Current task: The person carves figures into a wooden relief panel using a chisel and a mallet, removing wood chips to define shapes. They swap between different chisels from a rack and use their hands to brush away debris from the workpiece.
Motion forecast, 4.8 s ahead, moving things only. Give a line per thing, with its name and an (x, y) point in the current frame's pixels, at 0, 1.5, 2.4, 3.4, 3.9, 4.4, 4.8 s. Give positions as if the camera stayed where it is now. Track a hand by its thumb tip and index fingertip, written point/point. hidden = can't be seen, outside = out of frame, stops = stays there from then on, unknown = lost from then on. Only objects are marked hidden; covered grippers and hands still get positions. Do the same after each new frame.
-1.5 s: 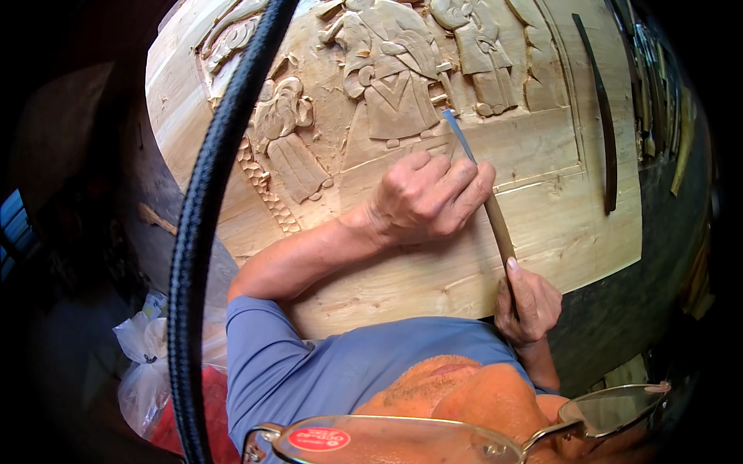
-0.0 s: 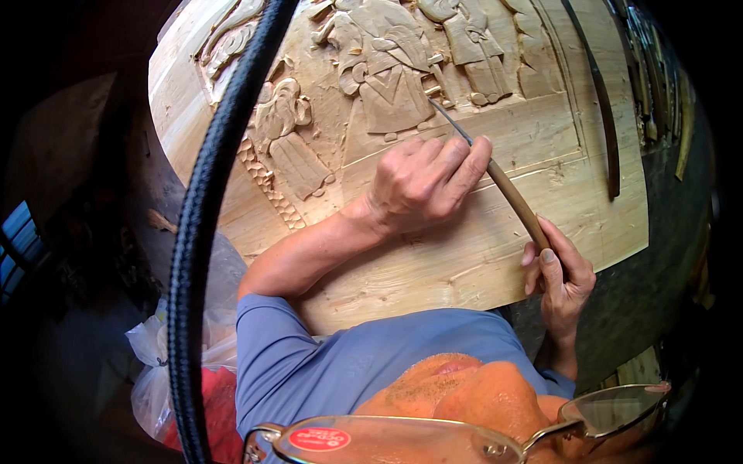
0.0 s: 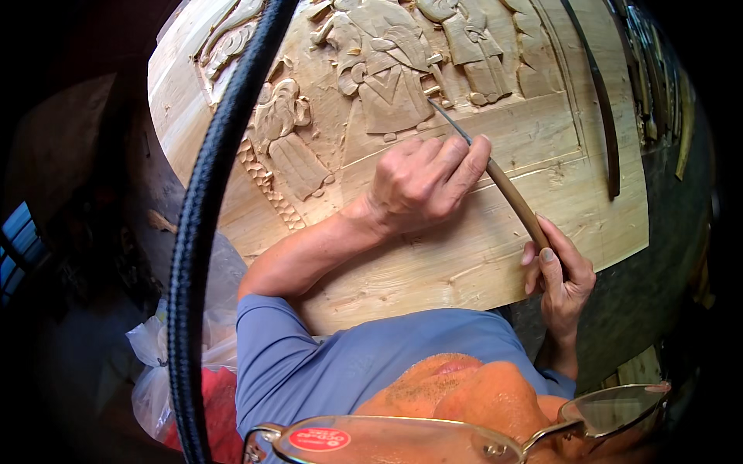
chisel with dark wooden handle: (506, 188) (538, 191) (609, 182) hidden hidden hidden hidden
left hand: (457, 164)/(482, 138) (434, 109)/(442, 95) (456, 245)/(427, 238) (458, 225)/(424, 224) (441, 222)/(436, 181) (398, 267)/(388, 181) (369, 235)/(390, 225)
right hand: (544, 248)/(539, 214) (539, 262)/(552, 238) (643, 273)/(646, 229) unknown

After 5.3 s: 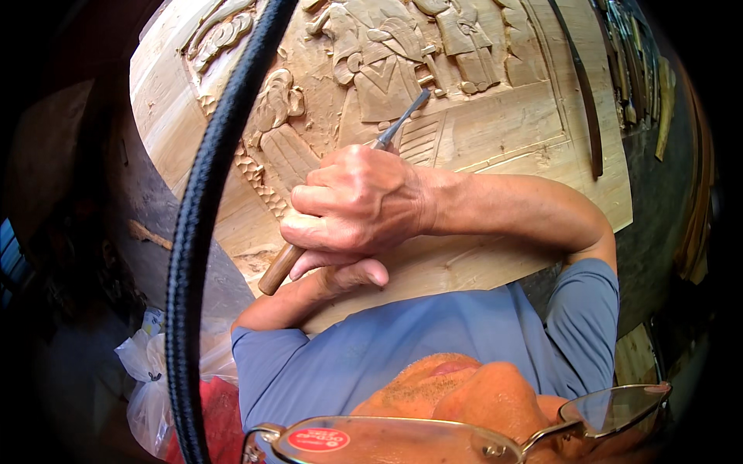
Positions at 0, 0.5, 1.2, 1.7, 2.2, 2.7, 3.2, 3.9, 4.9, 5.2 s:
chisel with light brown handle and metal socket: (340, 190) (345, 187) (341, 188) (335, 180) (351, 203) (342, 190) (342, 185) (328, 169) (561, 252) (518, 210)
left hand: (375, 222)/(381, 185) (381, 238)/(375, 169) (370, 221)/(365, 166) (357, 245)/(357, 188) (390, 213)/(376, 151) (390, 233)/(370, 179) (371, 253)/(361, 213) (354, 245)/(346, 171) (426, 227)/(424, 181) (484, 194)/(507, 155)
right hand: (305, 267)/(320, 223) (306, 262)/(324, 220) (305, 261)/(322, 215) (299, 249)/(318, 204) (323, 266)/(318, 234) (307, 265)/(326, 219) (303, 257)/(326, 210) (287, 235)/(305, 189) (563, 294)/(585, 207) (528, 253)/(534, 225)

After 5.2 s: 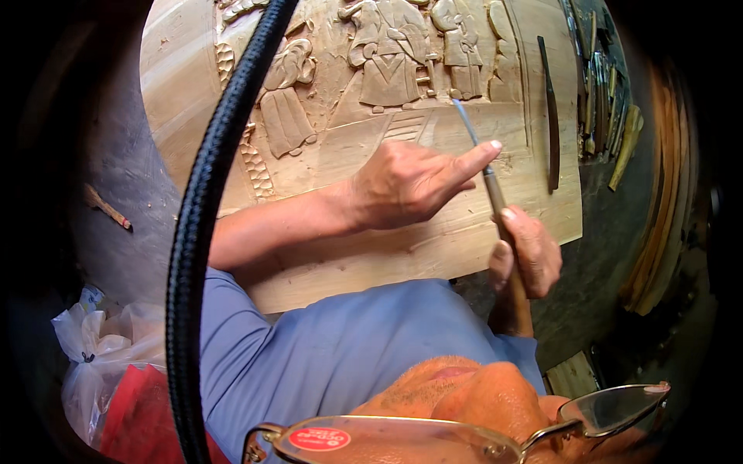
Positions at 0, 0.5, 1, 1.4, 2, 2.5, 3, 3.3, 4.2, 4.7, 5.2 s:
chisel with light brown handle and metal socket: (497, 200) (466, 184) (460, 178) (473, 174) (459, 211) (450, 26) (320, 150) (337, 139) (319, 147) (319, 146) (321, 162)
left hand: (463, 186)/(493, 148) (436, 162)/(461, 139) (438, 155)/(454, 137) (443, 153)/(460, 133) (424, 168)/(439, 154) (413, 207)/(398, 103) (355, 172)/(371, 120) (355, 161)/(364, 136) (329, 170)/(338, 164) (338, 180)/(346, 165) (358, 178)/(360, 160)
right hand: (504, 238)/(511, 213) (462, 212)/(461, 189) (456, 204)/(454, 182) (475, 193)/(465, 178) (458, 226)/(467, 205) (424, 58)/(430, 41) (289, 169)/(301, 145) (273, 198)/(314, 143) (273, 216)/(316, 149) (279, 214)/(322, 147) (281, 238)/(312, 168)

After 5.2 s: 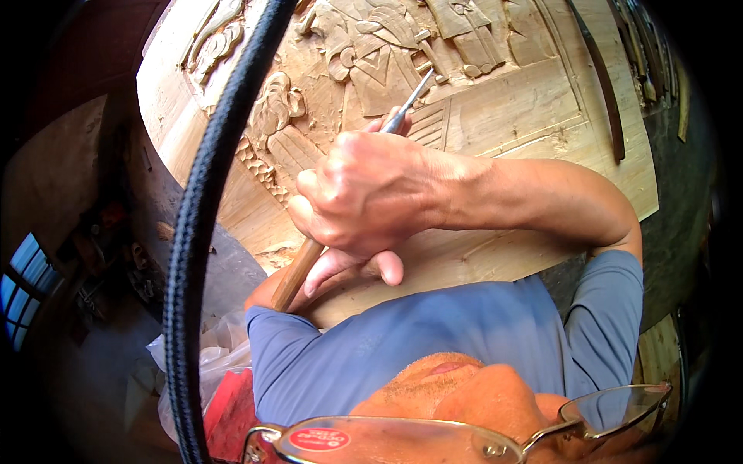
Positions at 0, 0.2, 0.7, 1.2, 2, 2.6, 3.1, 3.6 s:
chisel with light brown handle and metal socket: (352, 188) (347, 179) (346, 172) (386, 199) (542, 146) (517, 166) (517, 170) (496, 176)
left hand: (393, 197)/(400, 166) (388, 205)/(395, 174) (399, 214)/(400, 180) (443, 236)/(449, 191) (508, 224)/(473, 102) (502, 227)/(475, 103) (499, 210)/(471, 96) (481, 176)/(459, 101)
right hand: (326, 276)/(341, 201) (319, 275)/(339, 191) (316, 265)/(339, 180) (346, 221)/(398, 182) (544, 167)/(531, 135) (519, 184)/(494, 161) (513, 178)/(489, 160) (499, 202)/(468, 178)

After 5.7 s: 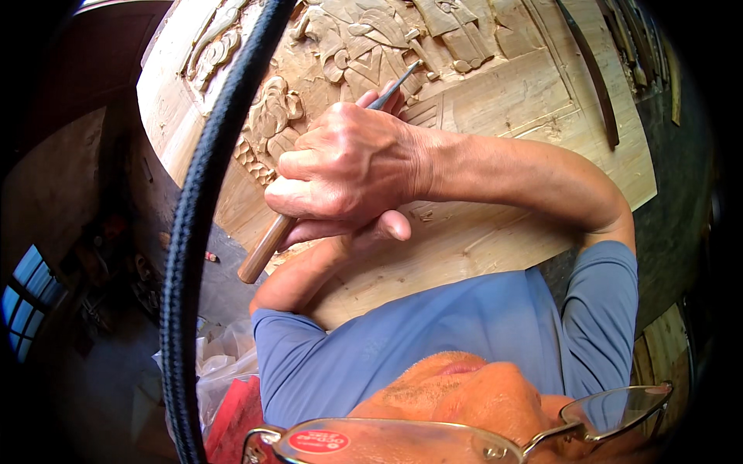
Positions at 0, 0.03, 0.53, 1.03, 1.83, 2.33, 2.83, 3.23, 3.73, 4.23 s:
chisel with light brown handle and metal socket: (329, 169) (329, 169) (330, 156) (557, 142) (550, 132) (539, 130) (525, 134) (523, 144) (536, 158) (564, 154)
left hand: (384, 185)/(372, 116) (385, 183)/(373, 116) (421, 214)/(402, 143) (473, 161)/(469, 94) (490, 105)/(503, 73) (483, 99)/(490, 75) (477, 93)/(479, 79) (471, 108)/(477, 94) (479, 129)/(497, 105) (486, 140)/(496, 125)
right hand: (296, 243)/(306, 191) (296, 242)/(308, 190) (301, 221)/(311, 169) (485, 95)/(556, 94) (560, 162)/(549, 122) (550, 167)/(538, 115) (537, 155)/(524, 115) (545, 191)/(530, 141) (547, 204)/(554, 166) (630, 204)/(587, 145)

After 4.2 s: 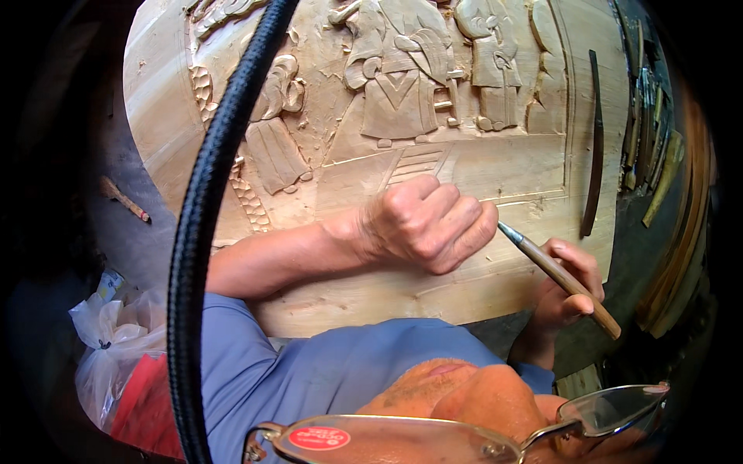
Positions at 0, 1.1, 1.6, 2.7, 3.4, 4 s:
chisel with light brown handle and metal socket: (534, 252) (316, 202) (317, 202) (314, 211) (316, 213) (309, 200)
left hand: (456, 212)/(474, 202) (381, 280)/(383, 177) (374, 257)/(361, 186) (345, 277)/(350, 199) (351, 287)/(349, 212) (340, 261)/(347, 212)
right hand: (583, 319)/(559, 241) (262, 282)/(285, 227) (268, 285)/(293, 226) (290, 255)/(285, 234) (280, 257)/(289, 230) (267, 251)/(274, 227)

